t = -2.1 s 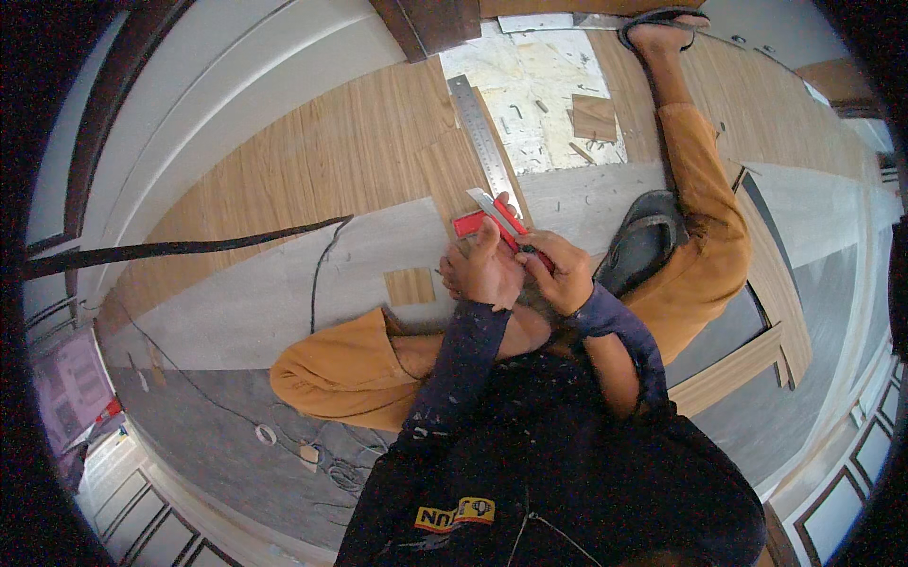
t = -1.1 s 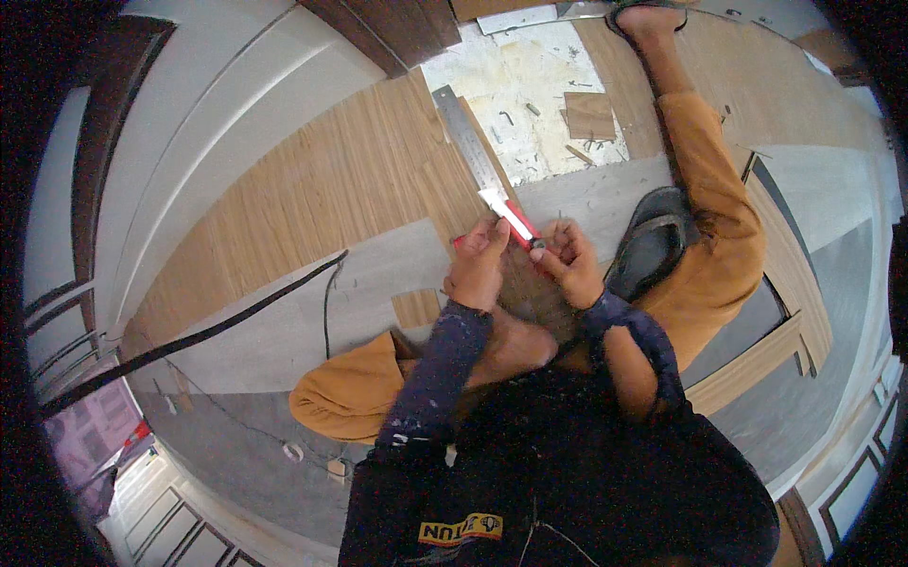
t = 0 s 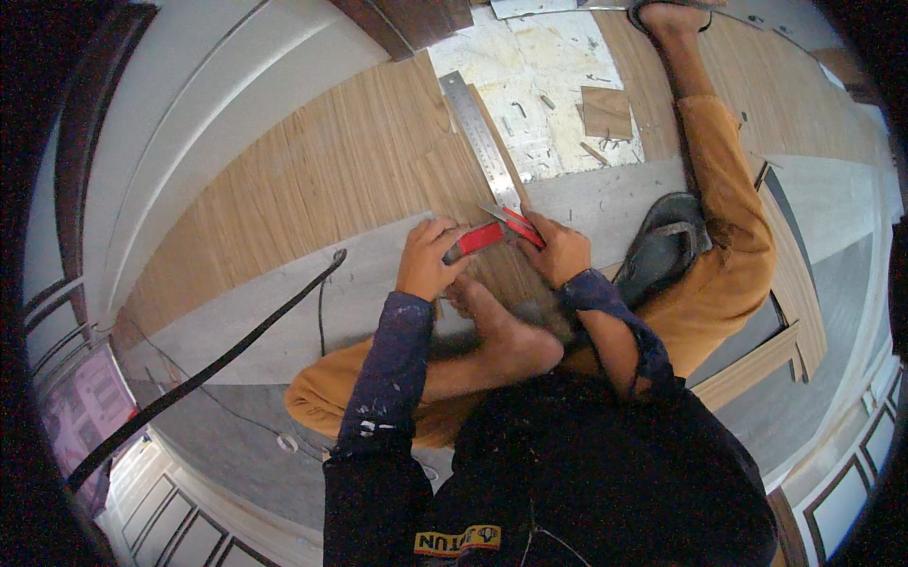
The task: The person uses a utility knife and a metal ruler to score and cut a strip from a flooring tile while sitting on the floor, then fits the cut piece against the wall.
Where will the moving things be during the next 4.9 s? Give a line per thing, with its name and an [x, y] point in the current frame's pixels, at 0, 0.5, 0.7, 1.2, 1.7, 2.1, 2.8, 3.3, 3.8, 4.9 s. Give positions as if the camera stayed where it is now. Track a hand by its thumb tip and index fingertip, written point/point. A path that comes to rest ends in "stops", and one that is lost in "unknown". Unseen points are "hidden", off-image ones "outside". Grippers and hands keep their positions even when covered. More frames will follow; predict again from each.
red utility knife: [521, 227] [521, 229] [521, 228] [522, 228] [530, 154] hidden hidden hidden hidden hidden
left hand: [468, 258]/[466, 229] [469, 258]/[466, 229] [468, 258]/[465, 229] [465, 227]/[463, 206] [473, 126]/[467, 106] [472, 128]/[467, 104] stops
right hand: [523, 243]/[528, 212] [523, 244]/[526, 211] [523, 244]/[526, 211] [526, 243]/[530, 213] [520, 169]/[531, 149] [477, 128]/[489, 89] [477, 129]/[475, 89] [484, 138]/[481, 93] [496, 154]/[491, 105] [486, 145]/[481, 104]

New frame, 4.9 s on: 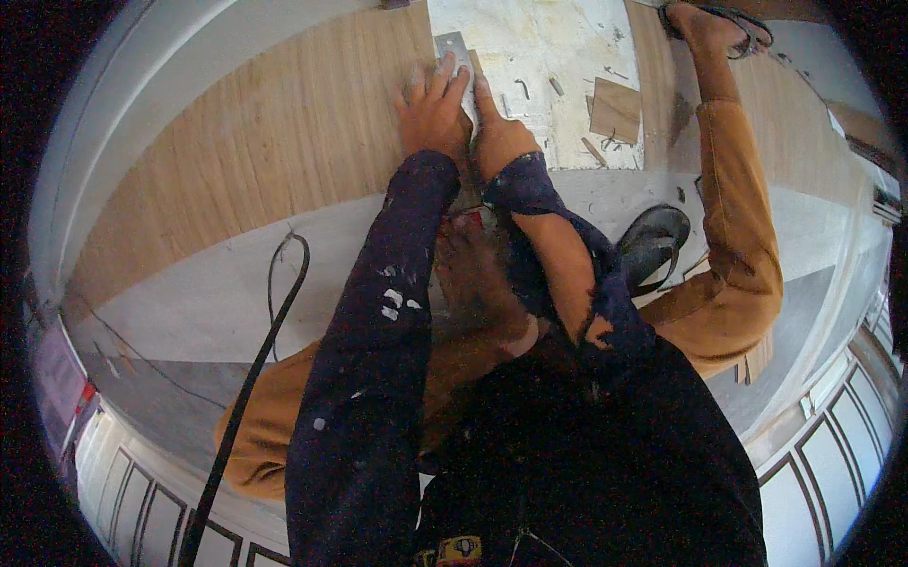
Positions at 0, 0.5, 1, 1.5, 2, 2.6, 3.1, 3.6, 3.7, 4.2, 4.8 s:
red utility knife: hidden hidden hidden [476, 122] [470, 121] hidden hidden hidden hidden hidden [501, 103]
metal try square with red handle: [470, 116] [467, 115] [467, 114] [446, 103] [446, 88] [459, 113] [468, 104] [456, 101] [459, 103] [470, 103] [474, 121]
right hand: [475, 118]/[479, 70] [483, 133]/[483, 79] [476, 139]/[486, 87] [455, 138]/[471, 88] [449, 144]/[468, 91] [470, 160]/[483, 102] [478, 128]/[485, 69] [465, 99]/[469, 51] [467, 101]/[469, 54] [473, 129]/[479, 77] [501, 132]/[507, 77]

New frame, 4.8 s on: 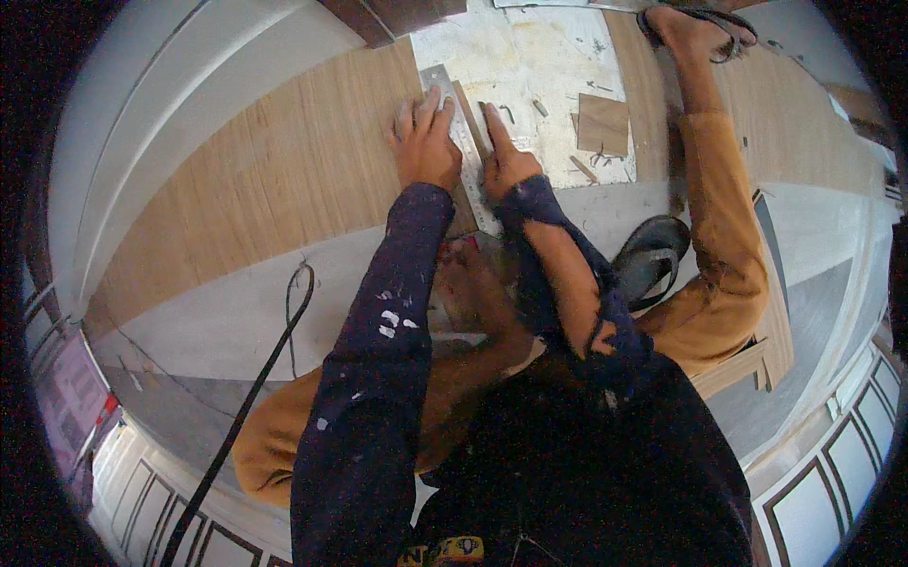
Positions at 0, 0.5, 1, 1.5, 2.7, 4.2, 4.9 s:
metal try square with red handle: [467, 150] [463, 133] [459, 133] [447, 138] [462, 135] [460, 143] [456, 137]
right hand: [493, 158]/[493, 105] [464, 135]/[464, 81] [468, 143]/[460, 94] [467, 160]/[460, 110] [472, 133]/[466, 82] [480, 171]/[473, 121] [465, 129]/[460, 86]

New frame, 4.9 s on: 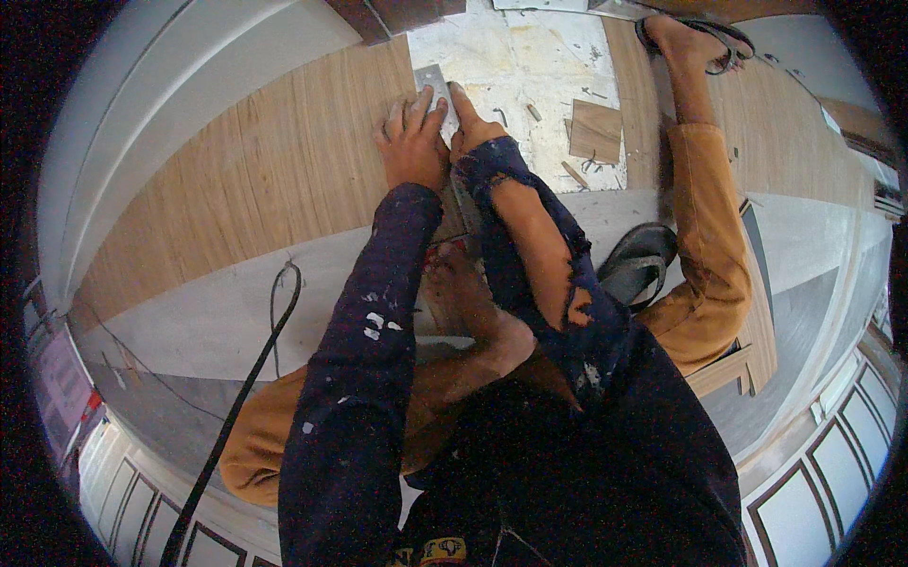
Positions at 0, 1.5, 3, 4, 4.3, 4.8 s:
red utility knife: hidden [519, 204] [505, 212] [538, 75] [527, 127] [477, 217]
metal try square with red handle: [450, 137] [448, 159] [365, 145] stops
notched wood-grain flooring plank: [451, 215] [451, 215] [469, 204] [548, 218] [541, 214] [554, 207]
left hand: [437, 130]/[445, 101] [443, 105]/[439, 74] [449, 104]/[437, 71] [408, 202]/[413, 185] [432, 203]/[427, 185] [445, 207]/[437, 187]
right hand: [460, 130]/[458, 86] [515, 219]/[521, 197] [490, 225]/[498, 204] [546, 106]/[539, 65] [524, 153]/[530, 129] [477, 237]/[485, 230]

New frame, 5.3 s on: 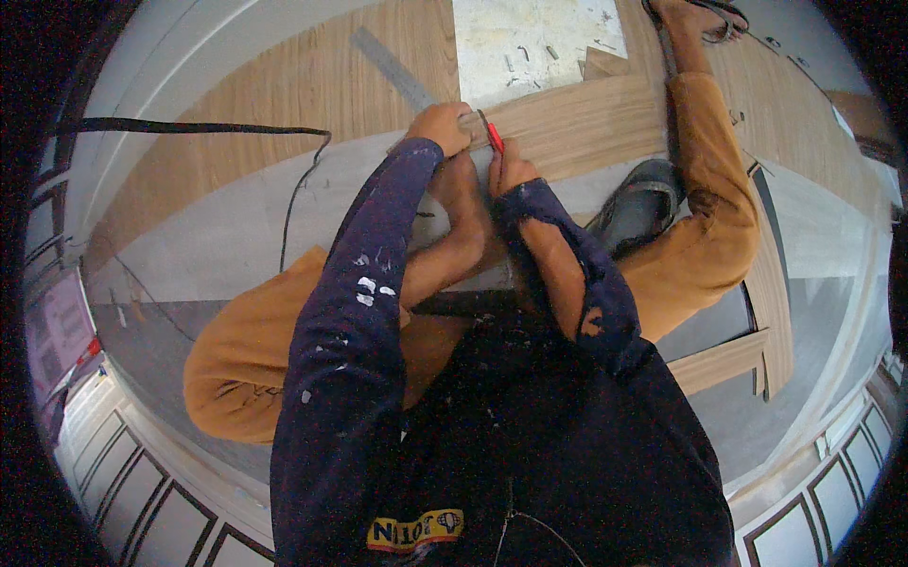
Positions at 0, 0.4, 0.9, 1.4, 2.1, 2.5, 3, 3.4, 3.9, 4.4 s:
red utility knife: [494, 136] [486, 136] [496, 131] [489, 129] [483, 137] [493, 162] [501, 144] [492, 152] [485, 145] [487, 138]
notched wood-grain flooring plank: [570, 130] [566, 130] [574, 131] [570, 134] [560, 148] [566, 144] stops
right hand: [488, 157]/[496, 152] [486, 160]/[494, 152] [486, 163]/[498, 149] [484, 153]/[495, 146] [486, 159]/[498, 149] [490, 177]/[502, 170] [498, 175]/[503, 142] [493, 178]/[497, 135] [488, 179]/[481, 132] [494, 166]/[484, 126]

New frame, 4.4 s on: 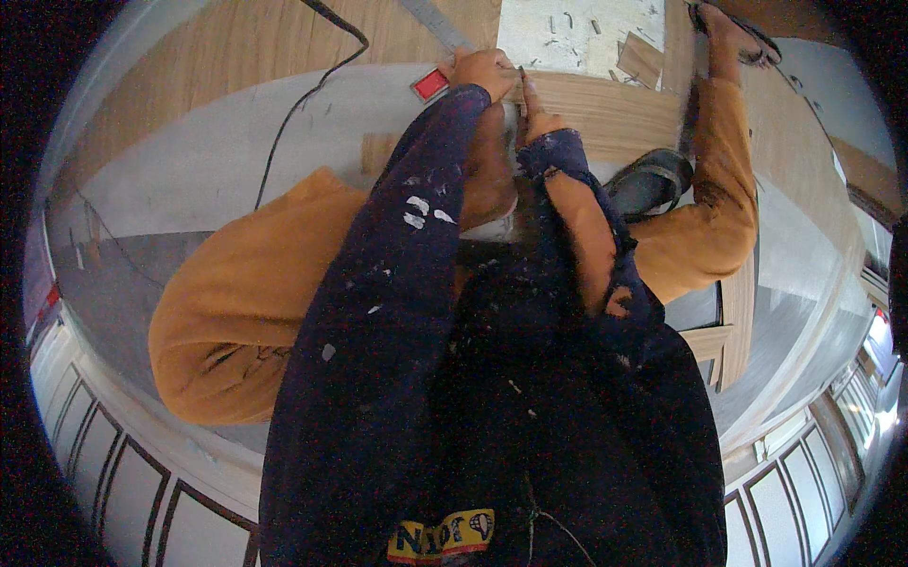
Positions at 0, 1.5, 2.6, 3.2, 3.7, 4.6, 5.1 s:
red utility knife: [524, 88] [543, 94] [525, 91] [523, 85] [549, 91] [563, 116] [536, 104]
notched wood-grain flooring plank: [599, 118] [610, 127] [597, 128] [596, 125] [618, 131] [608, 126] [601, 130]
right hand: [524, 117]/[524, 76] [543, 130]/[546, 85] [519, 124]/[522, 83] [523, 115]/[524, 77] [544, 109]/[540, 71] [552, 138]/[555, 89] [533, 129]/[538, 87]

